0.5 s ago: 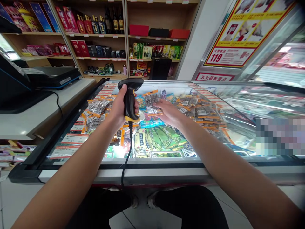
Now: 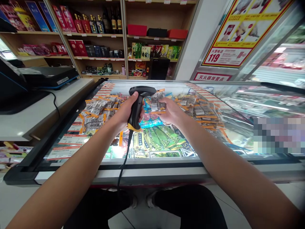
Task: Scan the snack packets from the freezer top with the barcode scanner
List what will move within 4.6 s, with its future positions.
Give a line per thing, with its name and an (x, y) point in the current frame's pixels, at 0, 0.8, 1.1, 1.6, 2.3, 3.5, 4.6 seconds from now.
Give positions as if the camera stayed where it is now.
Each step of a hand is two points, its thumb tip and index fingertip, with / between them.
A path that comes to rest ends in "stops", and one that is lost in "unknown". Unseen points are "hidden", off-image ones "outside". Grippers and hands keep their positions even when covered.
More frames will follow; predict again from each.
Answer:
black and yellow barcode scanner: (137, 106) (136, 106) (130, 100) (126, 97) (130, 101) (123, 94) (132, 103)
orange-edged snack packet: (156, 102) (157, 102) (162, 104) (165, 116) hidden hidden hidden
orange-edged snack packet: hidden hidden hidden (129, 135) (150, 102) (163, 109) hidden
orange-edged snack packet: (113, 138) (113, 138) (113, 138) (113, 138) (113, 138) (113, 138) (156, 108)
left hand: (137, 87)/(145, 104) (138, 87)/(143, 104) (128, 82)/(137, 97) (122, 80)/(132, 93) (128, 81)/(137, 97) (117, 74)/(130, 90) (131, 80)/(141, 100)
right hand: (157, 101)/(155, 99) (158, 100)/(157, 98) (160, 107)/(164, 101) (127, 123)/(133, 110) (151, 102)/(151, 97) (131, 120)/(133, 118) (159, 97)/(163, 97)

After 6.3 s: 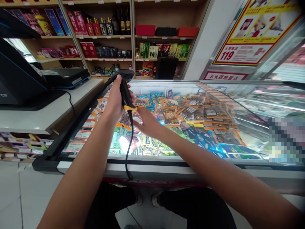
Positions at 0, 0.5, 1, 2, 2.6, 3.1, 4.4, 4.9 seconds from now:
black and yellow barcode scanner: (125, 90) (126, 91) (149, 107) (122, 89) (128, 92) (155, 116) (127, 93) (134, 97)
orange-edged snack packet: hidden (139, 116) (178, 105) hidden hidden hidden hidden hidden
orange-edged snack packet: hidden hidden hidden hidden (150, 111) (189, 97) hidden hidden
orange-edged snack packet: hidden hidden hidden hidden hidden hidden (136, 105) (159, 94)
left hand: (118, 71)/(131, 85) (119, 72)/(133, 84) (153, 87)/(158, 107) (113, 73)/(126, 84) (123, 74)/(134, 87) (165, 102)/(163, 118) (122, 75)/(132, 87) (134, 79)/(140, 94)
right hand: (131, 121)/(129, 112) (140, 114)/(136, 114) (176, 91)/(181, 96) (157, 106)/(156, 102) (156, 103)/(153, 105) (183, 85)/(184, 93) (137, 103)/(137, 106) (151, 95)/(157, 90)

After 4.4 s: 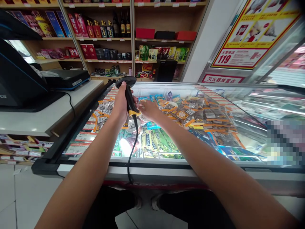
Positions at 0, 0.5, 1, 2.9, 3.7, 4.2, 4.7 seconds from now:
black and yellow barcode scanner: (129, 95) (136, 99) (150, 111) (124, 94) (141, 103) (132, 96) (126, 94)
orange-edged snack packet: (137, 107) (160, 96) (172, 91) hidden hidden hidden hidden
orange-edged snack packet: hidden hidden hidden (145, 115) (162, 102) (173, 101) hidden
left hand: (125, 78)/(134, 89) (136, 82)/(141, 96) (158, 97)/(155, 112) (121, 77)/(131, 90) (145, 89)/(147, 102) (131, 79)/(138, 93) (121, 77)/(131, 88)
right hand: (138, 106)/(138, 108) (153, 98)/(158, 93) (170, 85)/(169, 86) (145, 105)/(147, 107) (165, 92)/(167, 94) (171, 95)/(176, 91) (135, 114)/(136, 106)

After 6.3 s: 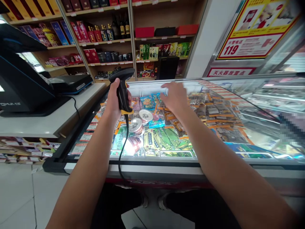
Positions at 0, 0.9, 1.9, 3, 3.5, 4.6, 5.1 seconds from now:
black and yellow barcode scanner: (122, 91) (123, 91) (147, 111) (120, 90) (123, 91) (133, 98) (121, 93)
orange-edged snack packet: hidden hidden hidden hidden (134, 116) (163, 98) (157, 116)
left hand: (118, 76)/(131, 86) (116, 76)/(130, 83) (155, 104)/(149, 113) (111, 74)/(125, 83) (117, 76)/(129, 84) (134, 84)/(138, 96) (117, 75)/(128, 85)

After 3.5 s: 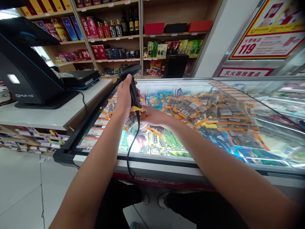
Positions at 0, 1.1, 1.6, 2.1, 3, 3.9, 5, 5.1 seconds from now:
black and yellow barcode scanner: (133, 88) (143, 95) (131, 89) (137, 92) (151, 109) (126, 87) (147, 102) (147, 102)
orange-edged snack packet: (142, 113) (172, 97) (165, 115) (165, 115) (165, 115) (165, 115) hidden hidden
orange-edged snack packet: hidden hidden hidden (156, 96) (172, 90) hidden hidden hidden
left hand: (129, 72)/(139, 80) (145, 80)/(147, 93) (128, 71)/(138, 82) (137, 75)/(144, 87) (161, 99)/(156, 112) (118, 69)/(132, 79) (155, 92)/(152, 102) (155, 92)/(152, 103)
right hand: (138, 121)/(135, 114) (175, 86)/(177, 94) (129, 122)/(135, 113) (158, 92)/(160, 92) (177, 82)/(174, 87) (130, 115)/(139, 109) (170, 84)/(167, 91) (169, 84)/(167, 91)

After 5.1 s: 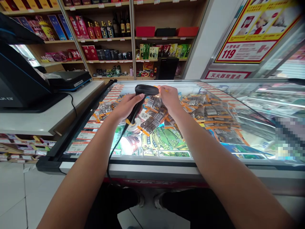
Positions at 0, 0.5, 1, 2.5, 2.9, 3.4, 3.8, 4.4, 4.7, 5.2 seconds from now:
black and yellow barcode scanner: (138, 104) (128, 101) (125, 106) (102, 94) (107, 96) (116, 105) (118, 109) (116, 108) (117, 109) (109, 98)
orange-edged snack packet: hidden hidden hidden (124, 105) (127, 105) (146, 93) (147, 92) (146, 92) (146, 91) (152, 102)
left hand: (145, 94)/(142, 104) (134, 88)/(134, 100) (128, 95)/(134, 107) (96, 78)/(107, 89) (105, 82)/(112, 93) (120, 96)/(120, 109) (124, 101)/(124, 113) (123, 102)/(119, 115) (123, 103)/(119, 116) (110, 85)/(115, 95)
right hand: (159, 86)/(157, 92) (157, 88)/(156, 93) (156, 90)/(155, 94) (140, 103)/(142, 97) (124, 109)/(130, 100) (146, 88)/(144, 83) (149, 86)/(147, 82) (149, 86)/(147, 82) (149, 86)/(147, 82) (152, 95)/(154, 88)

